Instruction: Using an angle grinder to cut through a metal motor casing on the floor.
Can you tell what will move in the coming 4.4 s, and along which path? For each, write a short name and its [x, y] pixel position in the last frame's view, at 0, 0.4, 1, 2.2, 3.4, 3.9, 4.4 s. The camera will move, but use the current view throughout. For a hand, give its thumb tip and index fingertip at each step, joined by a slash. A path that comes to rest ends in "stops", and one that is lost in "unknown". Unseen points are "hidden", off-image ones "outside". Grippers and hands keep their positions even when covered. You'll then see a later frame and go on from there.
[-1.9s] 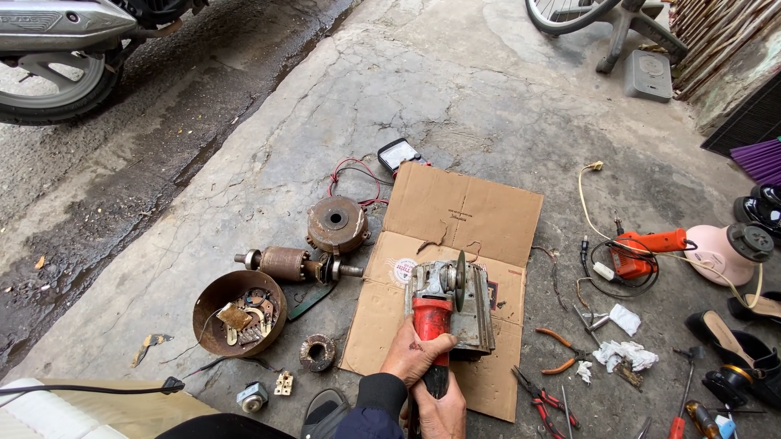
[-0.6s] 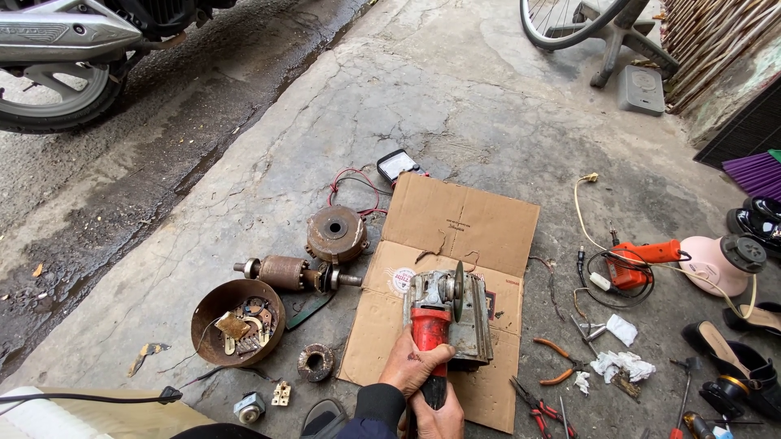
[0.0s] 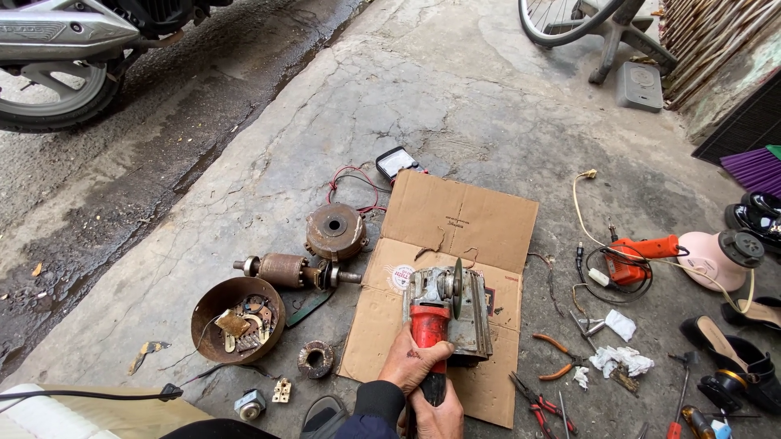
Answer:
red angle grinder: [430, 327] [428, 328] [429, 330] [409, 340] [433, 335] stops
left hand: [451, 346]/[435, 334] [451, 347]/[434, 334] [451, 350]/[437, 336] [440, 358]/[423, 348] [457, 363]/[438, 344] stops
right hand: [407, 382]/[426, 374] [406, 382]/[422, 382] [406, 384]/[420, 380] [397, 401]/[405, 404] [413, 391]/[432, 376] [412, 392]/[428, 380] [415, 394]/[426, 384]

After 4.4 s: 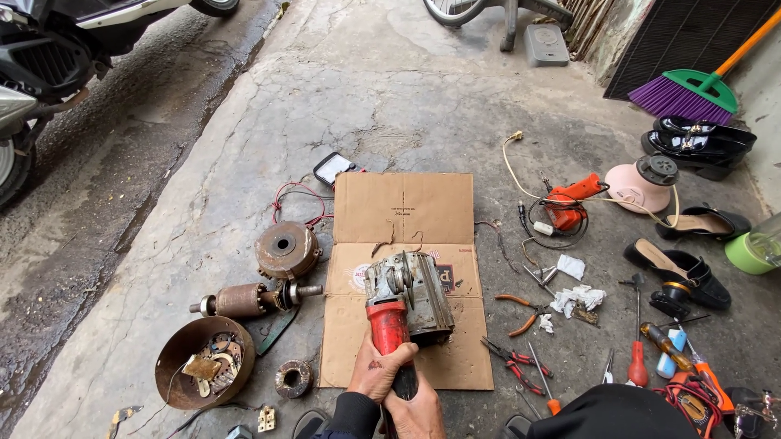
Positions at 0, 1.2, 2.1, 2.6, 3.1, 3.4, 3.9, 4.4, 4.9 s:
left hand: [413, 345]/[396, 332] [411, 346]/[395, 329] [410, 346]/[393, 325] [392, 318]/[393, 314] [392, 317]/[395, 315] stops
right hand: [380, 382]/[394, 371] [375, 382]/[391, 370] [374, 382]/[386, 379] [374, 384]/[387, 388] [370, 382]/[385, 386] [371, 382]/[384, 385] [375, 385]/[387, 385] [374, 384]/[390, 380] [374, 385]/[390, 378]

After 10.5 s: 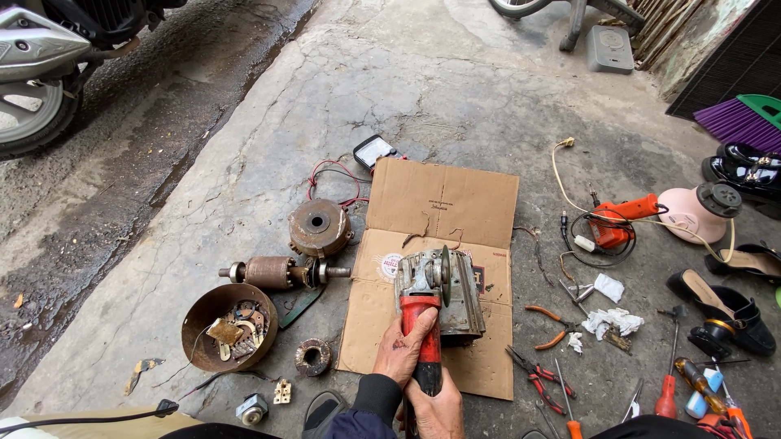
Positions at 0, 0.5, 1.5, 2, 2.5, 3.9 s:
red angle grinder: [421, 318] [421, 317] [421, 316] [422, 318] [422, 317] [488, 313]
left hand: [432, 311]/[429, 319] [432, 311]/[428, 317] [432, 309]/[427, 316] [432, 311]/[431, 320] [433, 312]/[431, 319] outside/[447, 374]
right hand: [400, 372]/[412, 379] [403, 373]/[415, 375] [404, 372]/[415, 375] [405, 375]/[417, 372] [404, 374]/[418, 376] [467, 366]/[461, 373]

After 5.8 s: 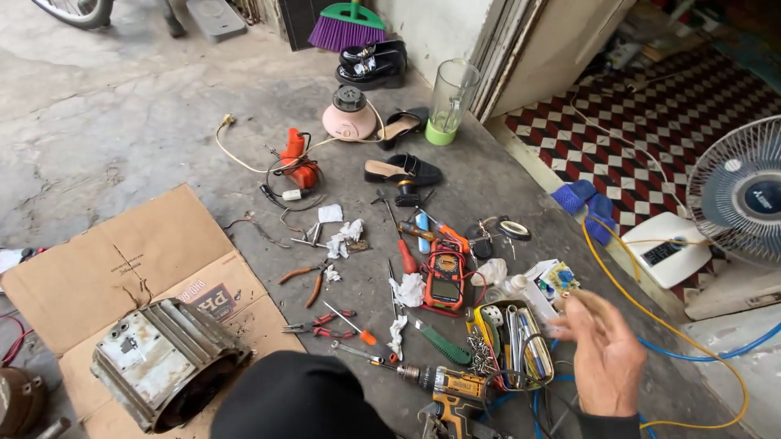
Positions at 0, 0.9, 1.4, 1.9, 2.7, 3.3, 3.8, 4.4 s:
red angle grinder: hidden outside outside outside outside [108, 433] stops
green-handled utility knife: [439, 340] [317, 339] [242, 339] [207, 339] [148, 363] [148, 364] [140, 363] [152, 359]

